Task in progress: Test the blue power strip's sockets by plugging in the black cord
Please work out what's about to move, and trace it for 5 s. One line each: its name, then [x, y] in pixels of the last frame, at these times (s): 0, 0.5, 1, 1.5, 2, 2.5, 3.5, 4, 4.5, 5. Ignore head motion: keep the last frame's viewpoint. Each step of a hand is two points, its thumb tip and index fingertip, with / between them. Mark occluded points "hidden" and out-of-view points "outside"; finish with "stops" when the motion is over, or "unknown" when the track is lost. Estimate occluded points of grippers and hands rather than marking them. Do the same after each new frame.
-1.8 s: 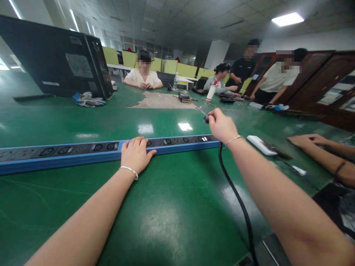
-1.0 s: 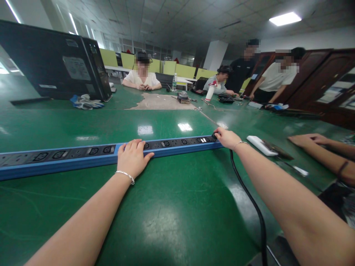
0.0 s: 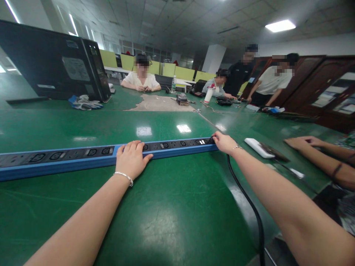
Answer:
black power cord with plug: [246, 195] [259, 187] [251, 192] [251, 193] [251, 194] [254, 189] [246, 195] [245, 195] [242, 193] [228, 199]
right hand: [214, 138]/[212, 138] [233, 124]/[230, 125] [221, 136]/[220, 136] [220, 137]/[219, 137] [220, 137]/[219, 137] [228, 129]/[227, 128] [213, 137]/[213, 137] [213, 138]/[212, 137] [218, 134]/[217, 133] [200, 134]/[197, 135]

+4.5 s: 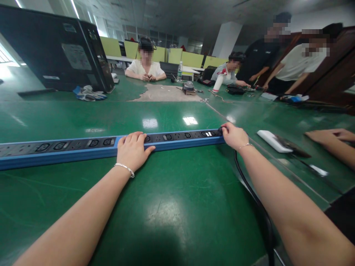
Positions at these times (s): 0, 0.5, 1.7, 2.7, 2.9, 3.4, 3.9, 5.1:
black power cord with plug: [251, 190] [235, 195] [229, 197] [196, 197] [194, 196] [193, 196] [191, 197] [176, 192]
left hand: [153, 146]/[147, 136] [153, 146]/[147, 135] [154, 146]/[148, 136] [154, 146]/[148, 136] [154, 146]/[147, 137] [153, 146]/[148, 136] [153, 147]/[147, 136] [161, 133]/[160, 133]
right hand: [228, 125]/[226, 124] [206, 126]/[203, 126] [198, 131]/[198, 131] [158, 129]/[160, 130] [158, 129]/[160, 130] [158, 130]/[160, 130] [157, 134]/[157, 133] [167, 139]/[164, 133]

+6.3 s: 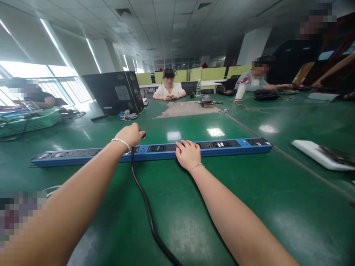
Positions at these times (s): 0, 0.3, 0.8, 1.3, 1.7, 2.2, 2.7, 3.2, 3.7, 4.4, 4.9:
black power cord with plug: [146, 199] [138, 202] [138, 203] [143, 207] [144, 201] [111, 209] [111, 210] [115, 212] [123, 207] [134, 205] [136, 208]
left hand: [145, 132]/[139, 131] [142, 143]/[138, 143] [145, 145]/[141, 145] [146, 145]/[144, 144] [138, 130]/[134, 130] [113, 145]/[109, 146] [118, 146]/[114, 147] [118, 147]/[114, 148] [130, 138]/[127, 139] [142, 143]/[139, 143] [144, 144]/[142, 144]
right hand: [178, 148]/[176, 144] [178, 148]/[176, 143] [178, 148]/[176, 143] [178, 148]/[176, 144] [179, 148]/[176, 143] [179, 147]/[177, 143] [179, 148]/[176, 144] [179, 147]/[176, 143] [179, 147]/[176, 144] [179, 148]/[176, 143] [186, 147]/[183, 143]

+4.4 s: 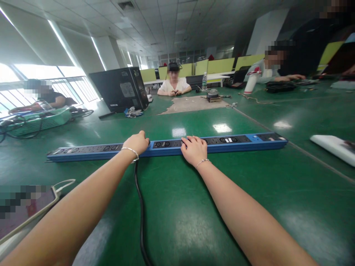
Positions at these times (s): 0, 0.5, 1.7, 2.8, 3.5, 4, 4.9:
black power cord with plug: [141, 199] [144, 202] [140, 194] [164, 194] [172, 199] [179, 203] [190, 203]
left hand: [147, 139]/[144, 139] [149, 141]/[148, 140] [148, 137]/[142, 139] [174, 137]/[171, 135] [178, 138]/[174, 140] [169, 150]/[166, 141] [170, 150]/[168, 141]
right hand: [184, 144]/[182, 139] [192, 143]/[189, 139] [199, 143]/[197, 137] [199, 143]/[197, 137] [200, 143]/[197, 138] [173, 139]/[176, 139] [174, 140]/[179, 139]

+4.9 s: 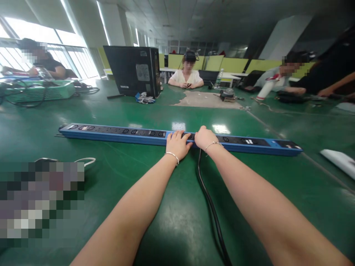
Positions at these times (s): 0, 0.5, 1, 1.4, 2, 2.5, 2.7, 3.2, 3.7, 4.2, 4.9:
black power cord with plug: [208, 197] [264, 197] [280, 206] [277, 207] [268, 206] [286, 206] [303, 218] [305, 218] [305, 220] [303, 219] [315, 220]
right hand: [197, 135]/[200, 134] [233, 114]/[234, 116] [239, 135]/[240, 135] [238, 135]/[239, 137] [236, 136]/[235, 137] [259, 125]/[258, 127] [271, 133]/[272, 136] [267, 137]/[269, 138] [264, 139]/[266, 140] [263, 139]/[265, 140] [280, 140]/[281, 142]

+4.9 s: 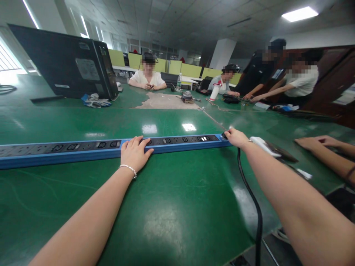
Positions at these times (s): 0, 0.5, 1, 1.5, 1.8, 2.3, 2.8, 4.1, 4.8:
black power cord with plug: [250, 191] [249, 191] [248, 190] [248, 189] [250, 190] [244, 191] [242, 191] [223, 193] [222, 196]
right hand: [224, 133]/[225, 135] [221, 133]/[223, 134] [220, 134]/[221, 135] [222, 132]/[223, 133] [223, 127]/[224, 129] [214, 133]/[217, 133] [214, 134]/[216, 135] [195, 132]/[197, 133] [192, 135]/[195, 135]

